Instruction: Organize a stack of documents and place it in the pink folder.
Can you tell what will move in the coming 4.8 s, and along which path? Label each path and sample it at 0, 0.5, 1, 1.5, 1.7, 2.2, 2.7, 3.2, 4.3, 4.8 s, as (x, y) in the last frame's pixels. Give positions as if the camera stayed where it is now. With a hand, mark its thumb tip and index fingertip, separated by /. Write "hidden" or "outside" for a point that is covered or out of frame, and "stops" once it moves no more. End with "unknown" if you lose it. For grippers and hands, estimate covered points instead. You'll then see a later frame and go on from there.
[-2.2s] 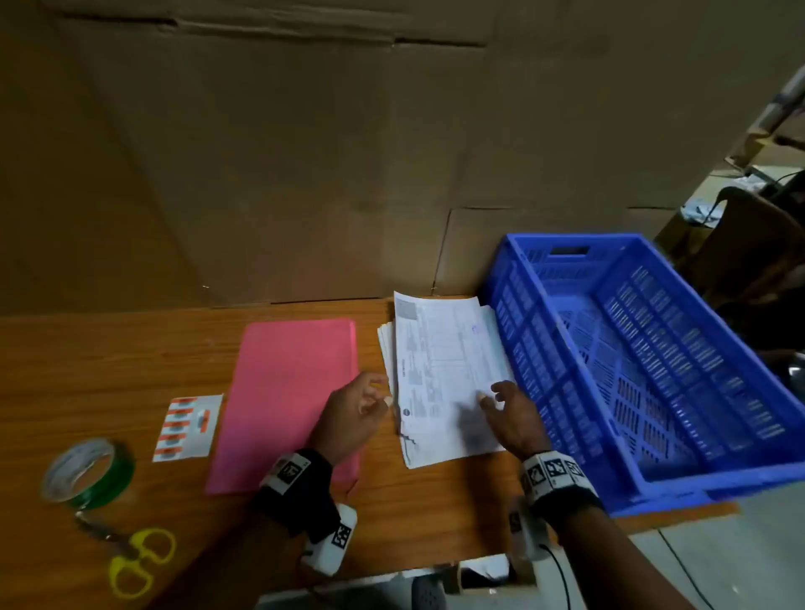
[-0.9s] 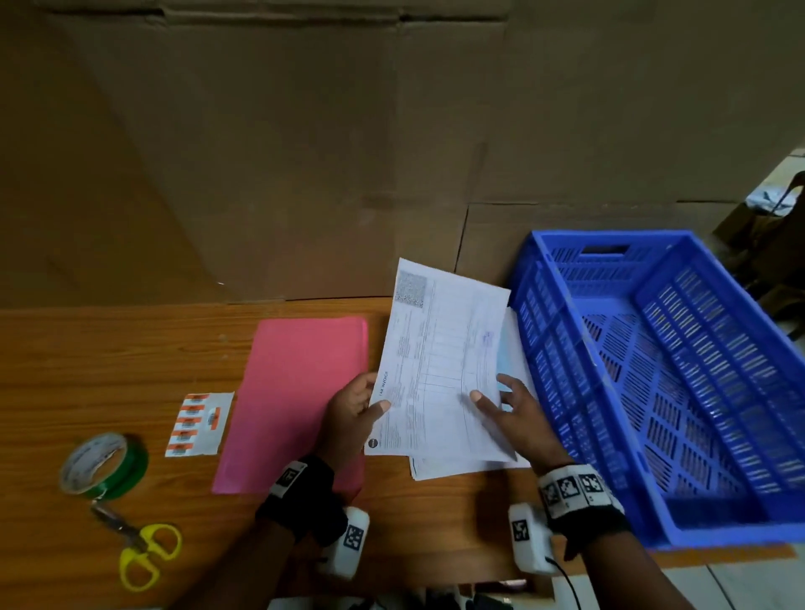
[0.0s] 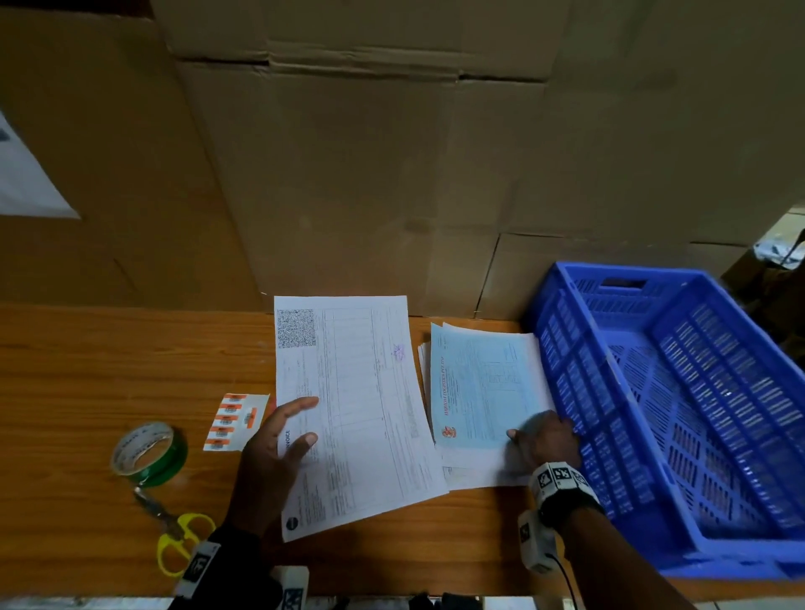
bundle of white documents: (353, 409) (350, 413) (354, 409) (321, 420) (298, 496) (297, 511) (315, 492) (314, 484) (340, 403) (308, 414)
light blue form: (482, 387) (489, 390) (500, 395) (437, 372) (370, 396) (349, 406) (341, 404) (329, 397) (276, 347) (268, 343)
white sheet with small QR code: hidden hidden hidden (455, 395) (455, 395) (455, 395) (455, 395) (470, 334) (344, 373) (312, 410)
left hand: (315, 433)/(315, 400) (312, 435)/(314, 404) (319, 424)/(320, 397) (310, 411)/(322, 387) (307, 425)/(308, 392) (299, 428)/(309, 402) (290, 417)/(308, 387) (282, 410)/(298, 376) (290, 405)/(310, 367) (299, 409)/(303, 375)
right hand: (511, 435)/(543, 427) (538, 418)/(539, 432) (554, 423)/(556, 424) (494, 430)/(489, 423) (428, 452)/(425, 443) (409, 442)/(411, 445) (520, 439)/(548, 433) (544, 421)/(554, 419) (430, 412)/(432, 422) (519, 427)/(533, 432)

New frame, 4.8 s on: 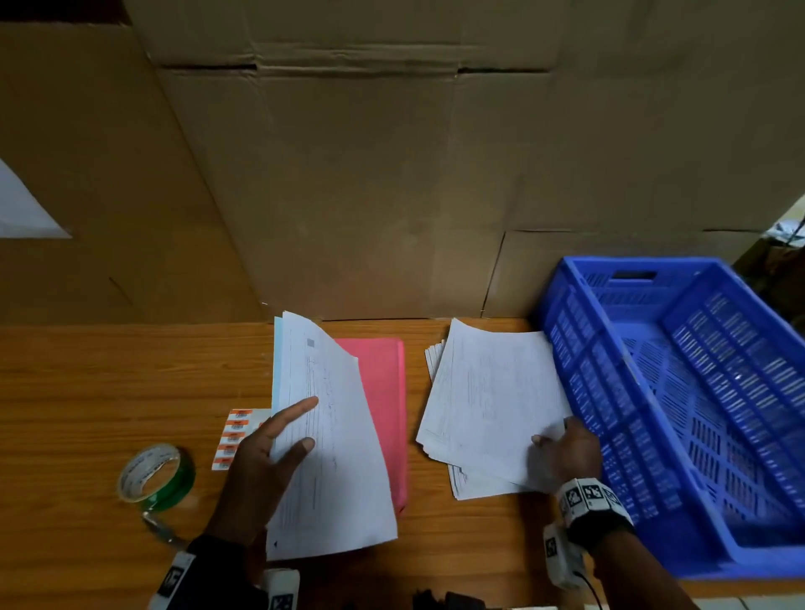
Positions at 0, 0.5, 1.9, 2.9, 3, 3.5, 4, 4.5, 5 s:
bundle of white documents: (324, 443) (329, 435) (347, 427) (347, 417) (348, 418) (347, 419) (356, 424) (345, 425) (347, 413)
white handwritten form: (497, 402) (499, 388) (347, 422) (348, 412) (348, 413) (343, 413) hidden hidden hidden
off-white stamped table sheet: hidden hidden (498, 404) (512, 404) (510, 404) (467, 360) (362, 414) (349, 415) (350, 403)
left hand: (314, 436)/(315, 397) (309, 430)/(317, 398) (316, 429)/(314, 402) (314, 418)/(317, 393) (307, 419)/(318, 392) (317, 405)/(335, 385) (322, 422)/(291, 360) (306, 424)/(282, 360) (305, 413)/(314, 372)
right hand: (538, 433)/(552, 437) (561, 418)/(565, 418) (540, 433)/(551, 441) (553, 428)/(562, 431) (560, 428)/(567, 429) (528, 391)/(518, 384) (492, 411)/(502, 416) (540, 439)/(550, 438) (564, 417)/(567, 418)

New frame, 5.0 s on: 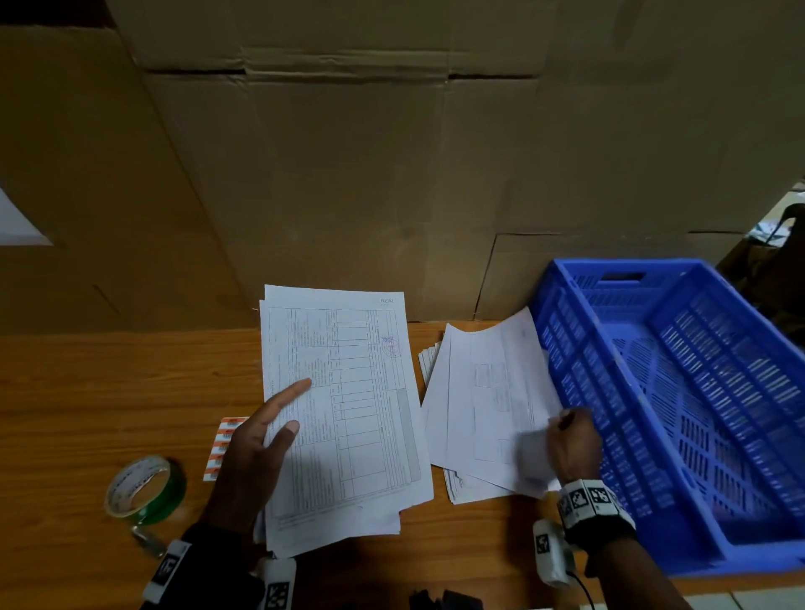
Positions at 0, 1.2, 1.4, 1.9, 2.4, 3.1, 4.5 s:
bundle of white documents: (342, 421) (307, 430) (316, 430) (341, 433) (306, 430) (323, 441) (340, 417)
off-white stamped table sheet: (345, 410) (272, 353) (287, 339) hidden hidden hidden hidden
white sheet with printed boxes: (501, 400) (387, 431) (380, 451) (349, 435) (309, 430) (308, 448) hidden
white sheet with printed boxes: hidden (494, 394) (494, 394) (494, 394) (504, 406) (405, 369) (333, 413)
off-white table sheet: hidden hidden hidden hidden hidden (534, 400) (499, 399)
left hand: (300, 422)/(308, 380) (281, 441)/(297, 386) (324, 436)/(303, 380) (308, 427)/(308, 386) (292, 427)/(288, 384) (300, 412)/(312, 372) (300, 418)/(308, 376)
right hand: (558, 419)/(561, 420) (444, 441)/(451, 445) (433, 452)/(439, 457) (458, 409)/(468, 426) (530, 444)/(551, 437) (475, 402)/(469, 379) (555, 430)/(557, 433)

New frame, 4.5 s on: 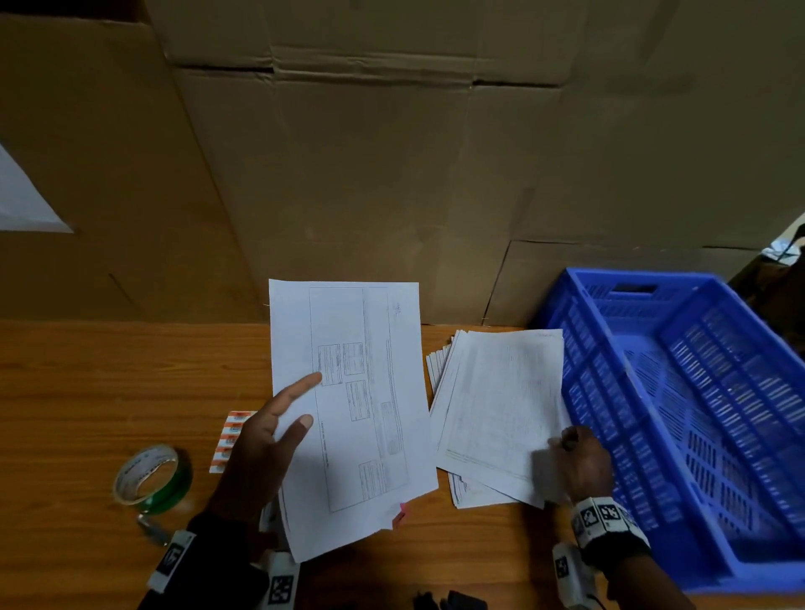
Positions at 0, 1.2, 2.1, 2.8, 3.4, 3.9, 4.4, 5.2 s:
bundle of white documents: (352, 415) (343, 417) (329, 420) (348, 423) (336, 424) (350, 426) (346, 428) (332, 431)
off-white table sheet: (506, 405) (483, 390) (332, 419) (352, 420) (338, 424) hidden hidden hidden
white sheet with central QR code: hidden hidden (494, 410) (509, 407) (468, 332) (369, 411) (351, 417) (334, 423)
white form with corner QR code: hidden hidden hidden hidden hidden (499, 403) (499, 403) (490, 421)
left hand: (313, 414)/(322, 373) (318, 395)/(326, 365) (303, 420)/(235, 348) (323, 412)/(306, 356) (311, 395)/(325, 369) (324, 425)/(318, 398) (321, 427)/(260, 350) (322, 424)/(274, 354)
right hand: (561, 438)/(564, 441) (542, 379)/(525, 368) (509, 448)/(550, 435) (553, 435)/(554, 445) (528, 364)/(526, 376) (436, 419)/(449, 432) (509, 450)/(546, 443) (522, 452)/(539, 449)

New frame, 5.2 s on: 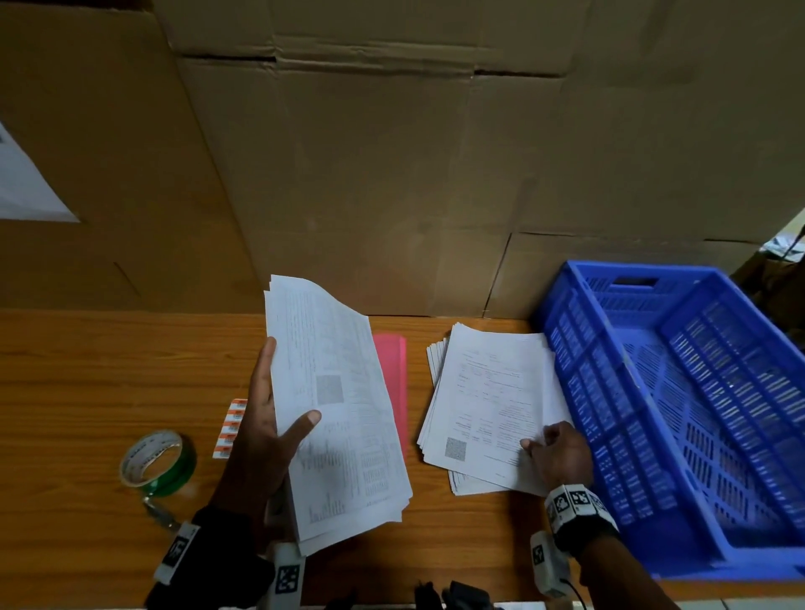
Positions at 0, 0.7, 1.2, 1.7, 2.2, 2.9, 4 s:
bundle of white documents: (336, 415) (342, 419) (374, 416) (345, 412) (351, 404) (356, 403) (360, 398)
white form with corner QR code: (491, 405) (528, 373) (399, 393) (355, 388) (362, 383) (364, 384) (374, 396)
white sheet with blank back: hidden (505, 399) (505, 399) (505, 399) (505, 399) (505, 404) (454, 322)
left hand: (327, 408)/(279, 339) (320, 401)/(330, 373) (348, 414)/(338, 386) (321, 424)/(285, 363) (323, 418)/(288, 357) (331, 413)/(293, 343) (357, 390)/(364, 363)
right hand: (523, 441)/(540, 439) (567, 378)/(565, 384) (454, 417)/(452, 425) (502, 454)/(543, 443) (512, 450)/(560, 445) (553, 441)/(560, 444) (458, 398)/(450, 375)

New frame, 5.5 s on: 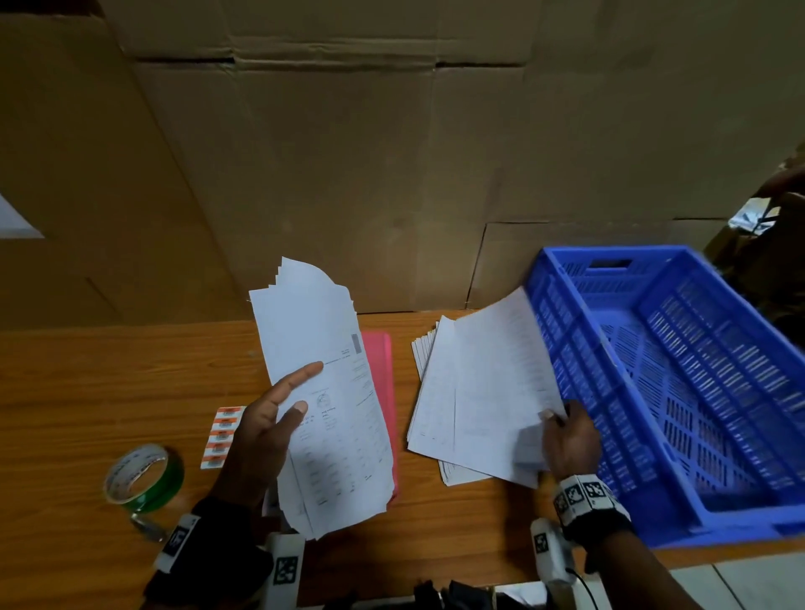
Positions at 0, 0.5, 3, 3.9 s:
bundle of white documents: (327, 402) (340, 412) (375, 380) (413, 400)
white sheet with blank back: (327, 409) (312, 362) hidden hidden
white sheet with text columns: (503, 387) (406, 350) (378, 374) (407, 395)
left hand: (310, 403)/(322, 368) (312, 374)/(324, 356) (360, 406)/(347, 389) (368, 417)/(368, 393)
right hand: (546, 410)/(553, 415) (464, 390)/(454, 374) (462, 407)/(455, 390) (458, 418)/(473, 380)

